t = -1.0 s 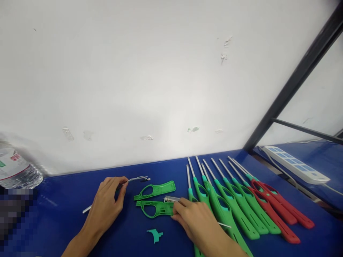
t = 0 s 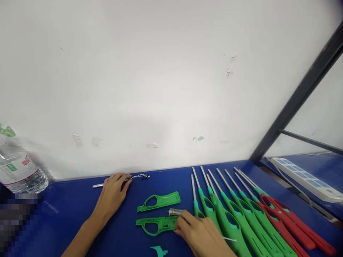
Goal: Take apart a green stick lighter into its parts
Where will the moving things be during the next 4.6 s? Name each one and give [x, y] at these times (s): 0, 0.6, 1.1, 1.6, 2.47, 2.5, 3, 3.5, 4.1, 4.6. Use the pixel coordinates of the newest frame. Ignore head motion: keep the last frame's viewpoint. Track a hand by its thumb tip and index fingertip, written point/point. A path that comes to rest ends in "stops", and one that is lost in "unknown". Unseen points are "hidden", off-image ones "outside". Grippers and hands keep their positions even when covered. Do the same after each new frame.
green lighter casing half: [160, 225] [165, 212] [163, 216] [164, 216] [160, 200] [161, 200] [165, 187] [168, 174] stops
green lighter casing half: [161, 201] [161, 201] [161, 201] [161, 201] [161, 203] [161, 202] [165, 189] [168, 176] stops
right hand: [178, 230]/[179, 228] [181, 215]/[181, 215] [174, 234]/[171, 210] [185, 215]/[175, 211] [194, 209]/[183, 202] [194, 209]/[183, 203] [197, 206]/[185, 201] [195, 206]/[184, 199] [194, 206]/[183, 201] [189, 208]/[186, 202]

